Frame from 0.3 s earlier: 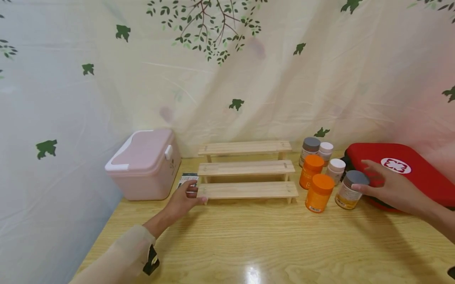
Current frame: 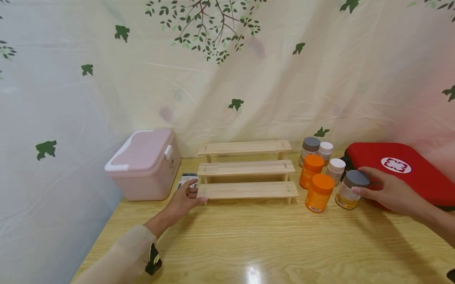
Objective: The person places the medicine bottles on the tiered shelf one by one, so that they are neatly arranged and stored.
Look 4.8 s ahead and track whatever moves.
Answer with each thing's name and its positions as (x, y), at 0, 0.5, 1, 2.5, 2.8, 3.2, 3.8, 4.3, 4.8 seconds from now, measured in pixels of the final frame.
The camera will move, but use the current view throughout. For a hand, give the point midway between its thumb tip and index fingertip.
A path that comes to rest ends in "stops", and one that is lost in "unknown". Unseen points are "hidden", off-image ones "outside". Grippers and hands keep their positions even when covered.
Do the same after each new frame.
gray-lidded bottle with yellow label: (351, 190) (351, 190) (352, 190) (359, 148) (340, 138) (308, 128) (275, 123) (248, 126) (236, 127)
right hand: (356, 180) (355, 180) (356, 179) (362, 135) (343, 126) (311, 115) (276, 111) (248, 114) (235, 116)

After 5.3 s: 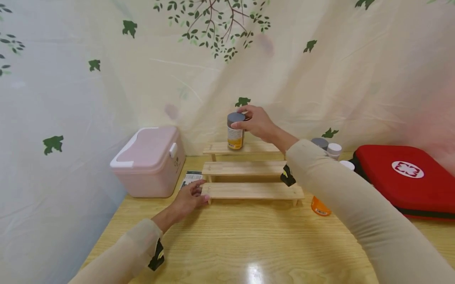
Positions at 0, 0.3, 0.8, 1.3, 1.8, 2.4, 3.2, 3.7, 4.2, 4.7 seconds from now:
orange bottle: (320, 207) (320, 207) (320, 207) (320, 207) (320, 207) (320, 207) (320, 207) (320, 207) (338, 201) (339, 201)
right hand: (235, 118) (232, 121) (230, 121) (231, 116) (263, 108) (302, 138) (334, 162) (332, 182) (328, 185) (329, 185)

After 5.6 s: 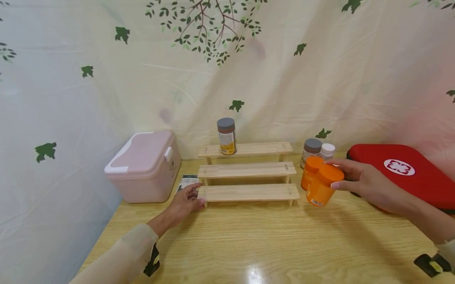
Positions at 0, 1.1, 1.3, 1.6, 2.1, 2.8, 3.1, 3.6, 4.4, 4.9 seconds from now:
orange bottle: (324, 185) (296, 148) (291, 142) (283, 137) (273, 132) (265, 134) stops
right hand: (326, 174) (299, 137) (293, 130) (284, 124) (274, 120) (264, 122) (265, 122) (285, 124) (321, 157) (310, 161)

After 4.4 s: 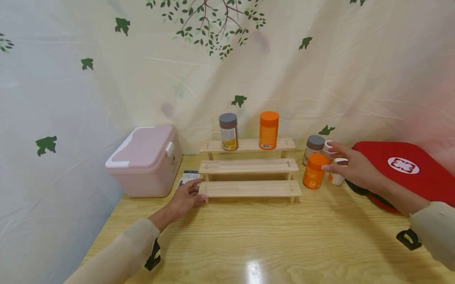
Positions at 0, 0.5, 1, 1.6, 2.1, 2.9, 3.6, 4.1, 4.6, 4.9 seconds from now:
orange bottle: (315, 171) (315, 171) (315, 172) (317, 170) (319, 170) (264, 161) (241, 155) (235, 155) stops
right hand: (324, 154) (313, 158) (311, 160) (315, 160) (317, 160) (261, 152) (237, 145) (229, 145) stops

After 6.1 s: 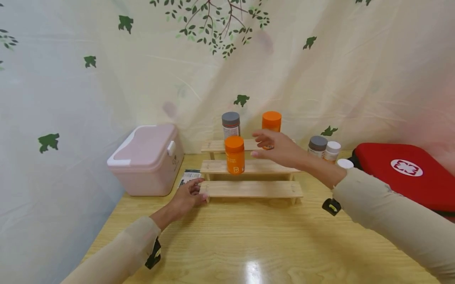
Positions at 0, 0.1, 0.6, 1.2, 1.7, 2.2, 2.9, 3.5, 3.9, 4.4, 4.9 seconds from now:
small white bottle: (345, 164) (345, 164) (345, 164) (345, 164) (345, 164) (345, 164) (346, 173) (345, 173) (346, 174) (346, 174) (334, 170)
right hand: (253, 144) (263, 146) (322, 160) (341, 166) (347, 157) (346, 156) (339, 163) (340, 163) (340, 164) (341, 163) (331, 161)

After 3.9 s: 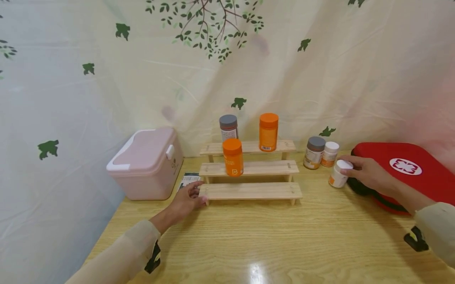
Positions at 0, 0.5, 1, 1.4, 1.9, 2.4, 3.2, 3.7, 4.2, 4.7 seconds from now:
small white bottle: (340, 174) (339, 173) (327, 170) (311, 162) (293, 157) (275, 158) (271, 159) stops
right hand: (339, 164) (339, 163) (328, 161) (314, 153) (294, 147) (274, 150) (268, 152) (268, 152) (270, 150) (313, 158)

